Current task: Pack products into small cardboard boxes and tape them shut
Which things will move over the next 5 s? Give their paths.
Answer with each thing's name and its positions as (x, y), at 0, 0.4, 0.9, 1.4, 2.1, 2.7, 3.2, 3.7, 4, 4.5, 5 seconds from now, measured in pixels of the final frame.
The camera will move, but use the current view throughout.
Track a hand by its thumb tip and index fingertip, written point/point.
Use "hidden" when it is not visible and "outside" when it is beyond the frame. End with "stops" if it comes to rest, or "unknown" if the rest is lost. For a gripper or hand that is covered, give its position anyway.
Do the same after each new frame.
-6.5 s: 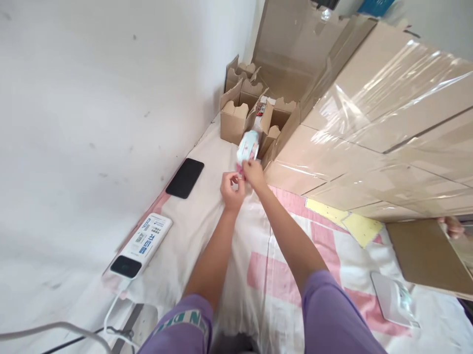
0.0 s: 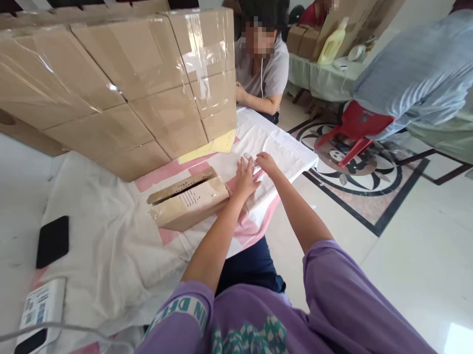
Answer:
small cardboard box: (189, 200) (189, 200) (189, 200) (189, 200) (189, 200) (183, 203) (194, 196) (198, 193) (224, 207) (283, 141) (252, 117)
left hand: (259, 183)/(251, 160) (257, 173)/(243, 155) (258, 172)/(243, 155) (258, 169)/(242, 154) (219, 226)/(223, 222) (135, 224)/(141, 229) (166, 209)/(169, 210) (163, 203)/(156, 194) (152, 199)/(151, 195) (174, 201)/(171, 202) (175, 199)/(174, 201)
right hand: (257, 163)/(255, 158) (255, 166)/(255, 158) (259, 169)/(264, 164) (260, 174)/(265, 171) (214, 227)/(229, 225) (184, 197)/(180, 187) (185, 199)/(178, 189) (204, 203)/(202, 166) (242, 217)/(247, 176) (275, 153)/(306, 139) (245, 124)/(264, 111)

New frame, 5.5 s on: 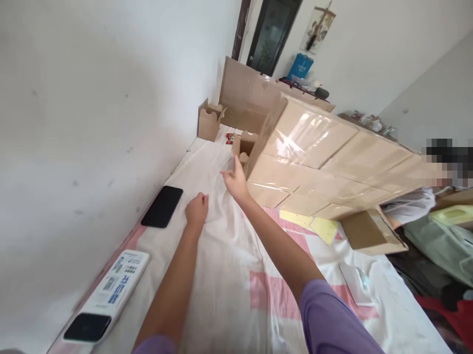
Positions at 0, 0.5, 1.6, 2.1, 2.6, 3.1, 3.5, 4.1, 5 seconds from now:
small cardboard box: (245, 150) (220, 150) (204, 148) (201, 153) (183, 152) (186, 201) (283, 311) (288, 308) (275, 326)
white snack pouch with brown pattern: hidden hidden hidden hidden (205, 165) (259, 267) outside (300, 346) outside
left hand: (210, 197)/(211, 202) (209, 193)/(206, 193) (210, 193)/(196, 180) (207, 191)/(185, 177) (197, 176)/(161, 164) (205, 258)/(143, 236) outside/(240, 297) outside/(248, 301) (280, 351)/(273, 350)
right hand: (224, 172)/(233, 157) (216, 158)/(212, 157) unknown

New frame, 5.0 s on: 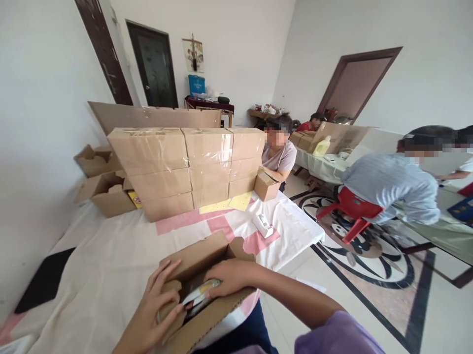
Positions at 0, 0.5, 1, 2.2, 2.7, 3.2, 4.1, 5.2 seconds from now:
small cardboard box: (203, 293) (203, 290) (192, 289) (176, 274) (176, 274) (176, 274) (176, 274) (190, 263)
white snack pouch with brown pattern: (198, 296) (207, 291) hidden hidden hidden hidden hidden hidden
right hand: (204, 301)/(204, 286) (236, 250)/(232, 243) (228, 279)/(233, 241) unknown

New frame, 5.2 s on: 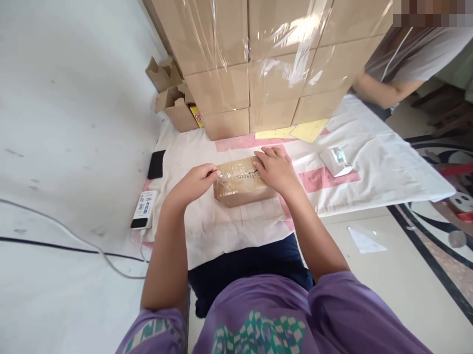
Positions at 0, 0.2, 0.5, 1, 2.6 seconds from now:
small cardboard box: (245, 181) (243, 181) (244, 185) (243, 182) (370, 115)
left hand: (219, 172)/(217, 181) (221, 171)/(214, 181) (230, 177)/(222, 181) (228, 175)/(223, 164) (211, 185)/(212, 189)
right hand: (255, 163)/(253, 154) (255, 163)/(254, 154) (256, 164)/(256, 154) (259, 178)/(262, 148) (320, 133)/(343, 117)

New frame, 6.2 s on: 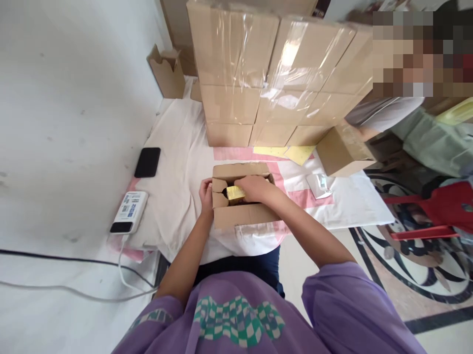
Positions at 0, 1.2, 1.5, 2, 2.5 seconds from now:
left hand: (211, 184)/(213, 185) (223, 198)/(221, 197) (210, 221)/(204, 190) (215, 191)/(203, 165) (242, 204)/(241, 198)
right hand: (243, 200)/(239, 193) (258, 182)/(249, 174) (275, 218)/(281, 188) (267, 193)/(268, 184) (341, 195)/(340, 192)

